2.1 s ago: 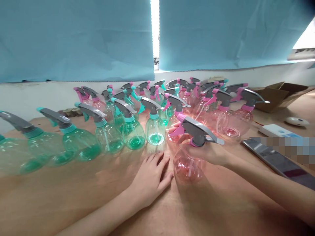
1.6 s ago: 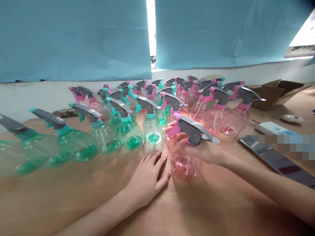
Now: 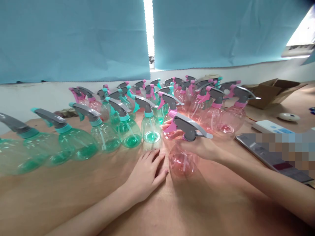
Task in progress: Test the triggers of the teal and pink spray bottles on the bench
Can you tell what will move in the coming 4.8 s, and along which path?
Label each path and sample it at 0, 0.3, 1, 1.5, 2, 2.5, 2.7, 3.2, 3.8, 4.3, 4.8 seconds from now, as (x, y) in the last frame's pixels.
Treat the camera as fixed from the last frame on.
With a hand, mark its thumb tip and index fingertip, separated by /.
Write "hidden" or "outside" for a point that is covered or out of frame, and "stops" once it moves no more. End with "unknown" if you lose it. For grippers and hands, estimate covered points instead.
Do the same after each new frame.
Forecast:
right hand: (177, 141)/(162, 126) (177, 141)/(168, 134) (179, 141)/(172, 136) (176, 141)/(163, 127) (177, 142)/(171, 138) (182, 144)/(177, 138) (183, 143)/(173, 137) (177, 140)/(166, 132) (176, 140)/(161, 126) (176, 141)/(160, 128) unknown

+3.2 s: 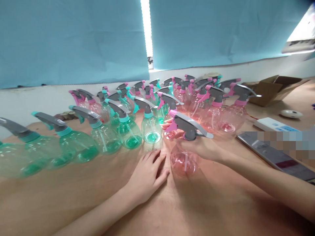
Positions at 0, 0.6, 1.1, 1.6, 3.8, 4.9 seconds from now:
right hand: (177, 140)/(166, 132) (176, 141)/(161, 126) (176, 142)/(160, 129) unknown

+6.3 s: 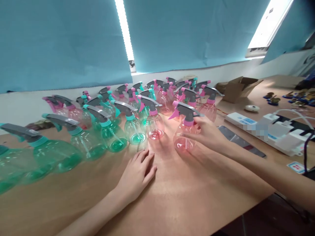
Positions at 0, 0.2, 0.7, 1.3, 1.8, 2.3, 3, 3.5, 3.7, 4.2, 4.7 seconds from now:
pink spray bottle with grey head: hidden (184, 122) (175, 117) (172, 115) (152, 117) stops
pink spray bottle with grey head: (192, 104) (192, 104) (192, 104) (192, 104) (191, 110) (196, 116) (163, 159) (149, 166) (148, 163) (150, 158) (149, 158)
left hand: (155, 166)/(155, 155) (161, 165)/(162, 154) (172, 160)/(172, 149) (171, 161)/(172, 150) (177, 158)/(180, 150) (184, 153)/(187, 144) (171, 179)/(159, 149) (155, 193)/(147, 161) (148, 185)/(144, 162) (147, 180)/(144, 165) (147, 180)/(145, 163)

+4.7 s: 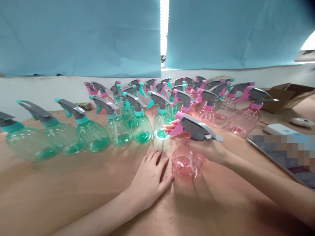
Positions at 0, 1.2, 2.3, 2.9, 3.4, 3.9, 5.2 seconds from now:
pink spray bottle with grey head: (190, 151) (191, 151) (194, 150) (194, 151) (194, 151) (194, 151) (197, 151)
right hand: (179, 141)/(171, 121) (182, 144)/(174, 137) (188, 144)/(180, 135) (189, 146)/(177, 138) (188, 146)/(179, 141) (189, 146)/(173, 134) (194, 145)/(207, 141)

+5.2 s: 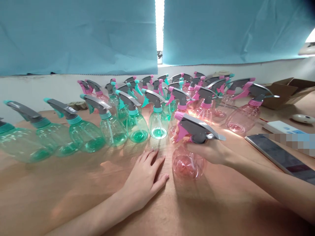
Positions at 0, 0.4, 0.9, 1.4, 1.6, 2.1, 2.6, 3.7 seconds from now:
right hand: (188, 145)/(201, 142) (185, 145)/(173, 140) (184, 145)/(165, 130) (184, 145)/(164, 132) (184, 145)/(165, 132) (185, 146)/(177, 144) (189, 146)/(203, 143) (183, 144)/(163, 133)

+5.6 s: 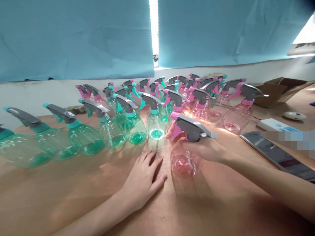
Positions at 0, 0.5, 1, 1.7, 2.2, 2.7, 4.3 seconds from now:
pink spray bottle with grey head: (188, 150) (188, 151) (188, 150) (232, 122) (219, 111) (216, 109) (215, 107)
left hand: (165, 174)/(163, 158) (164, 173)/(163, 157) (164, 170)/(163, 157) (209, 159)/(207, 147) (216, 155)/(213, 142) (216, 155)/(215, 143) (225, 150)/(225, 142)
right hand: (182, 143)/(186, 145) (182, 144)/(168, 135) (180, 154)/(182, 144) (230, 122)/(234, 119) (217, 110)/(220, 108) (215, 108)/(221, 109) (240, 104)/(236, 101)

